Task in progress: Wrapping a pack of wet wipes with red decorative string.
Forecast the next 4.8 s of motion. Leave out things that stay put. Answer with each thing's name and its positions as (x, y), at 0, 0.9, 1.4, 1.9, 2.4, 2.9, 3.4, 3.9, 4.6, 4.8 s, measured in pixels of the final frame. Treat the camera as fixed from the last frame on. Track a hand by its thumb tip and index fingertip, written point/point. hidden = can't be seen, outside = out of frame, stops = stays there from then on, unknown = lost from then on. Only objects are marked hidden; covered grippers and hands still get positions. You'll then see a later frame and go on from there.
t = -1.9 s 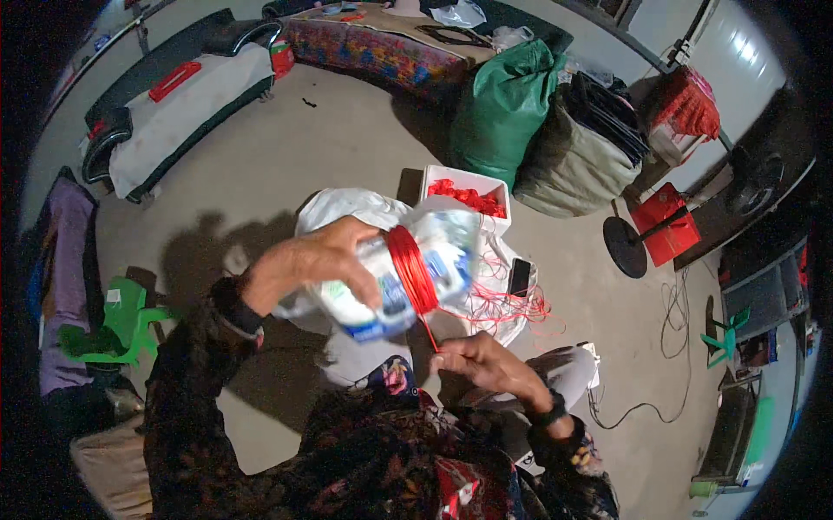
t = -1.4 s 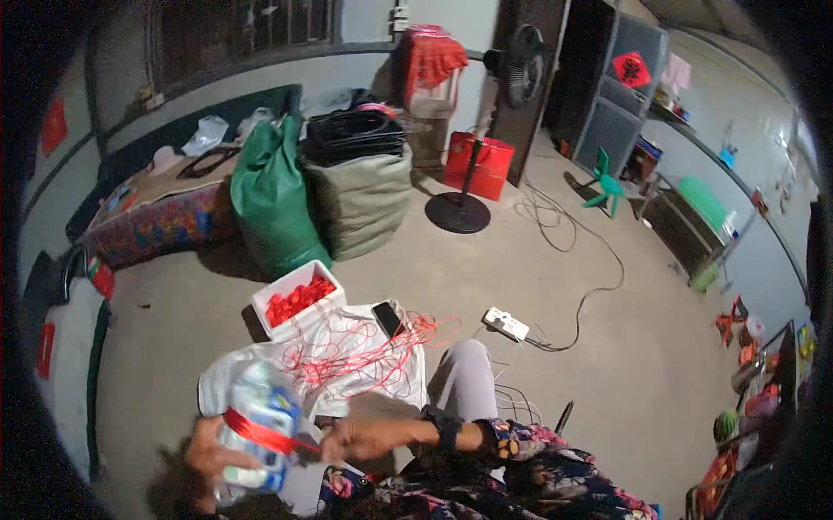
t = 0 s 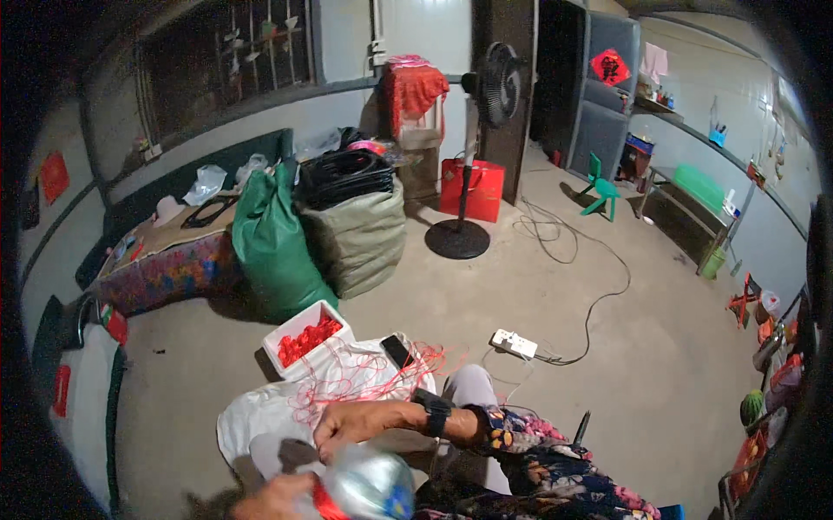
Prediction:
blue and white wet wipes pack: (362, 487) (342, 479) (313, 459) (293, 461) (285, 466) (244, 455) (243, 441) (248, 428) (336, 485) (316, 470)
red decorative string: (325, 500) (335, 484) (308, 461) (289, 461) (282, 467) (245, 450) (247, 435) (252, 420) (323, 486) (322, 474)
left hand: outside/(320, 510) (314, 505)/(313, 462) (307, 487)/(289, 460) (301, 492)/(291, 455) (291, 498)/(283, 466) (254, 481)/(250, 454) (248, 467)/(249, 438) (249, 457)/(253, 426) (310, 513)/(310, 481) (298, 503)/(303, 459)
right hand: (334, 463)/(338, 464) (312, 447)/(313, 444) (319, 465)/(318, 461) (309, 474)/(314, 473) (329, 480)/(326, 476) (324, 485)/(328, 482) (326, 468)/(325, 468) (320, 455)/(316, 456) (295, 453)/(304, 451) (302, 435)/(308, 437)

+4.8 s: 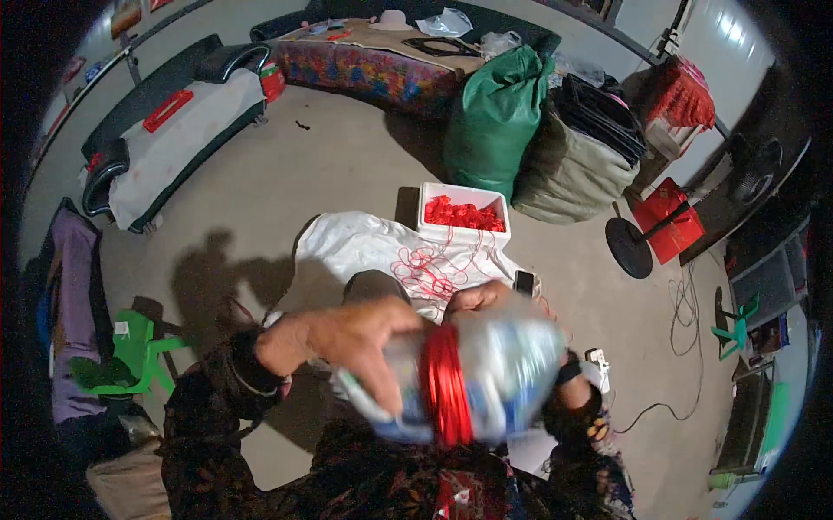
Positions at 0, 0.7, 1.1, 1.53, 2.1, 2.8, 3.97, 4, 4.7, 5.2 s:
blue and white wet wipes pack: (452, 381) (392, 290) (428, 343) (438, 388) (443, 389) (399, 327) (407, 289) (397, 280) (373, 295) (387, 301)
red decorative string: (445, 385) (405, 288) (426, 348) (437, 393) (440, 393) (404, 327) (412, 285) (403, 272) (385, 291) (398, 295)
left hand: (399, 403)/(440, 357) (378, 331)/(391, 295) (382, 368)/(409, 311) (385, 409)/(428, 364) (387, 409)/(435, 353) (358, 354)/(380, 314) (379, 337)/(397, 290) (375, 316)/(389, 275) (364, 318)/(376, 292) (368, 326)/(380, 297)
right hand: (456, 330)/(451, 332) (426, 357)/(423, 352) (454, 355)/(442, 322) (457, 315)/(450, 318) (446, 323)/(441, 332) (442, 348)/(432, 339) (448, 358)/(439, 351) (438, 360)/(432, 361) (441, 381)/(440, 377) (449, 363)/(440, 358)

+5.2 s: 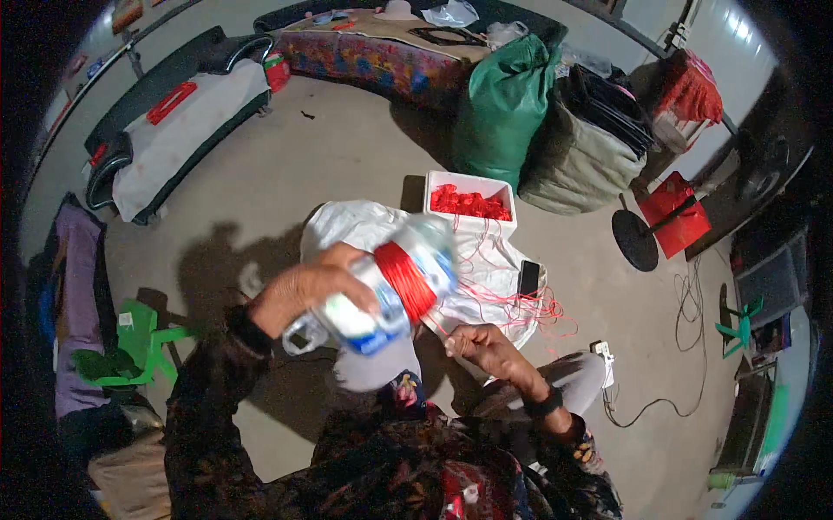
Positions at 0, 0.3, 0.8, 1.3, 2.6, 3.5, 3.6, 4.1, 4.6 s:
blue and white wet wipes pack: (393, 286) (444, 352) (399, 310) (393, 291) (397, 312) (406, 318) (393, 283) (433, 347) (438, 380)
red decorative string: (405, 281) (455, 351) (411, 310) (407, 286) (405, 317) (412, 319) (406, 277) (433, 349) (442, 384)
left hand: (373, 311)/(386, 282) (416, 386)/(441, 344) (375, 330)/(394, 296) (384, 319)/(395, 291) (372, 335)/(388, 304) (367, 341)/(394, 300) (377, 307)/(393, 268) (378, 376)/(419, 328) (389, 416)/(443, 364)
right hand: (456, 351)/(447, 346) (470, 317)/(468, 314) (446, 365)/(443, 356) (435, 357)/(434, 353) (439, 363)/(439, 361) (436, 332)/(433, 320) (434, 339)/(430, 345) (452, 332)/(447, 313) (446, 316)/(444, 319)

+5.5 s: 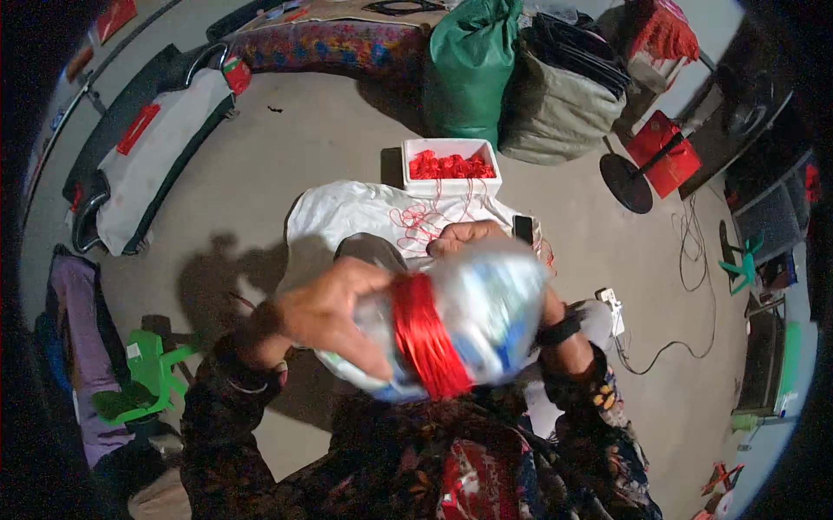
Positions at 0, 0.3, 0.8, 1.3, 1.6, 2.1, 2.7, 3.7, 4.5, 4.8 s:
blue and white wet wipes pack: (433, 328) (372, 247) (388, 274) (449, 352) (408, 303) (403, 358) (394, 371) (404, 377) (411, 303) (473, 358)
red decorative string: (427, 335) (382, 243) (378, 278) (449, 358) (402, 304) (402, 364) (393, 391) (397, 408) (411, 309) (469, 363)
left hand: (385, 380)/(420, 313) (357, 283)/(363, 244) (348, 323)/(370, 274) (406, 401)/(446, 342) (382, 336)/(395, 296) (380, 389)/(395, 366) (371, 404)/(376, 366) (388, 420)/(395, 374) (405, 348)/(403, 293) (433, 387)/(454, 328)
right hand: (445, 255)/(440, 262) (429, 348)/(436, 349) (420, 316)/(431, 322) (426, 269)/(434, 273) (426, 307)/(428, 303) (442, 389)/(436, 397) (436, 419)/(422, 413) (454, 428)/(436, 411) (500, 394)/(491, 381) (472, 309)/(462, 310)

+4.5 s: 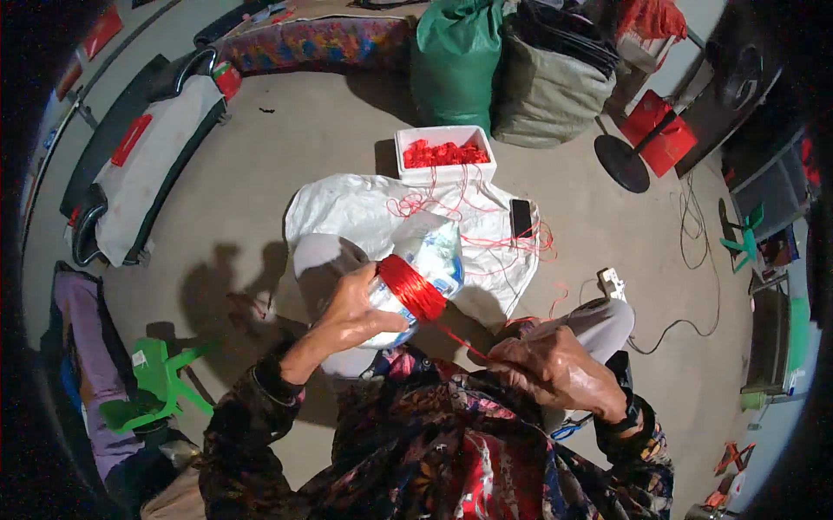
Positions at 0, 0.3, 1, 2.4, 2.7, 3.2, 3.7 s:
blue and white wet wipes pack: (411, 283) (476, 333) (451, 280) (422, 289) (425, 306) (400, 253) (348, 234)
red decorative string: (411, 287) (472, 338) (443, 289) (419, 289) (427, 314) (411, 250) (355, 228)
left hand: (407, 329)/(402, 274) (437, 367)/(455, 304) (413, 324)/(411, 244) (389, 315)/(391, 277) (386, 359)/(414, 285) (382, 288)/(380, 237) (340, 276)/(350, 225)
right hand: (506, 371)/(496, 358) (472, 280)/(462, 283) (483, 264)/(477, 263) (433, 284)/(435, 277) (466, 277)/(448, 256) (459, 267)/(457, 260) (450, 327)/(451, 322)

